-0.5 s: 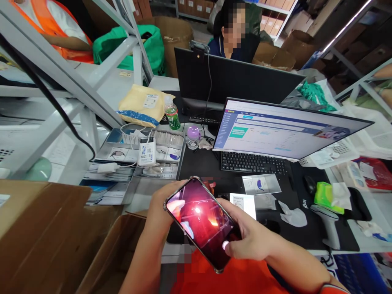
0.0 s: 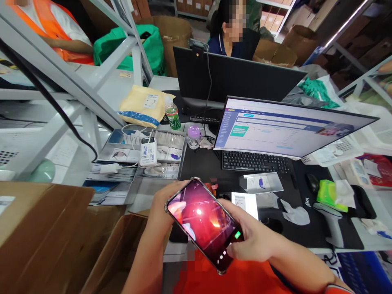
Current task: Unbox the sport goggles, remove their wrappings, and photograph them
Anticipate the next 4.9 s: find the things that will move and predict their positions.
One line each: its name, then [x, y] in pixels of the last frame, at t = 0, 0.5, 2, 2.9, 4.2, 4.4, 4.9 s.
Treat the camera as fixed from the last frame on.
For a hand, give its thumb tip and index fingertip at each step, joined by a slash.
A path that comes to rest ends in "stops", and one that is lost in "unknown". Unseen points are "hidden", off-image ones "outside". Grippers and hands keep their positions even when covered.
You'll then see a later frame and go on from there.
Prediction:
smartphone: [205, 225] [211, 216] [224, 199] [205, 223] stops
red-tinted sport goggles: hidden hidden [194, 199] [198, 191] stops
right hand: [231, 256]/[206, 211] [230, 247]/[212, 201] [235, 223]/[224, 185] [235, 247]/[204, 213] [238, 245]/[206, 212] [240, 244]/[207, 210] [241, 248]/[209, 219]

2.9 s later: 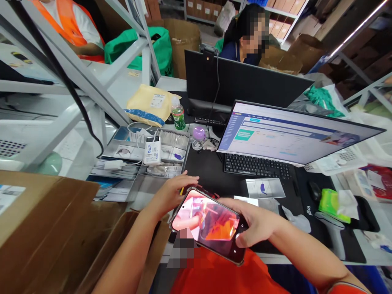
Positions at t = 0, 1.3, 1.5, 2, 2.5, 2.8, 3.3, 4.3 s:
left hand: [195, 195]/[201, 184] [197, 197]/[200, 184] [197, 195]/[200, 184] [196, 195]/[201, 185] [194, 199]/[200, 184] [196, 196]/[201, 185] [200, 203]/[202, 186] [197, 197]/[202, 185]
right hand: [239, 252]/[209, 214] [242, 250]/[211, 214] [244, 248]/[212, 212] [245, 253]/[213, 221] [244, 254]/[212, 221] [245, 254]/[213, 222] [246, 253]/[215, 223] [246, 253]/[211, 215]

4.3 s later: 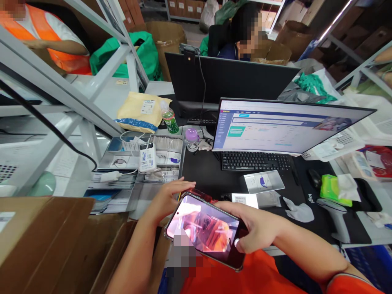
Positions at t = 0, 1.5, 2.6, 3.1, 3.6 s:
smartphone: [205, 229] [218, 214] [286, 199] [298, 213] [309, 224]
red-tinted sport goggles: [200, 194] [187, 205] [196, 263] outside outside
left hand: [192, 200]/[197, 187] [186, 201]/[195, 192] [173, 258]/[186, 236] outside/[201, 285] outside
right hand: [242, 251]/[205, 217] [240, 241]/[219, 202] [294, 214]/[288, 192] [306, 232]/[301, 206] [321, 246]/[309, 216]

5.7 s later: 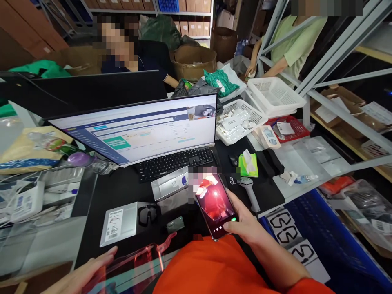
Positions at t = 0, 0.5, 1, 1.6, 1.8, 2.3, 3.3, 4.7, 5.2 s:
smartphone: [214, 203] [220, 203] [218, 210] [174, 241] [159, 251] [98, 252] outside outside outside
red-tinted sport goggles: hidden hidden hidden outside outside outside outside [7, 253] [24, 244]
right hand: [223, 228]/[217, 191] [230, 228]/[221, 191] [227, 230]/[216, 195] [189, 263]/[176, 221] [171, 273]/[164, 226] [87, 284]/[112, 219] outside outside/[6, 258] outside

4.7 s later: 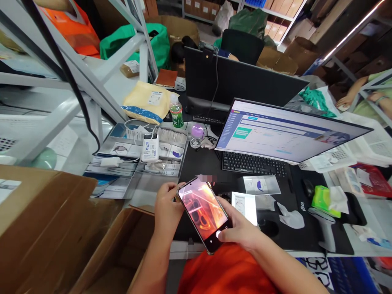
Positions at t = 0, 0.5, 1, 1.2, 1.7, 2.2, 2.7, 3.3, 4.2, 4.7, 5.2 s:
smartphone: [205, 213] [204, 218] [202, 220] [203, 224] [207, 222] [208, 225] [209, 227] [213, 226] [216, 231] [212, 227] [210, 232]
red-tinted sport goggles: [181, 190] [188, 189] [196, 188] [196, 189] [197, 192] [193, 196] [194, 197] [195, 196] [198, 194] [186, 195] [186, 194]
right hand: [218, 241]/[207, 201] [220, 249]/[205, 209] [221, 233]/[203, 207] [226, 240]/[204, 213] [233, 231]/[206, 217] [233, 233]/[208, 218] [236, 238]/[208, 221] [241, 240]/[213, 219] [249, 251]/[215, 224] [243, 253]/[217, 222] [215, 273]/[210, 212]

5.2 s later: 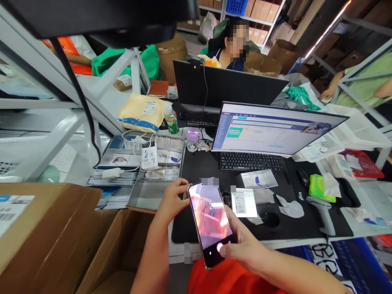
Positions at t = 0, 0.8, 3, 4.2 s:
smartphone: [212, 223] [200, 229] stops
red-tinted sport goggles: [187, 194] [217, 199] hidden [219, 200]
right hand: [219, 256]/[211, 206] [204, 270]/[200, 219] [204, 265]/[203, 213] [205, 268]/[202, 215]

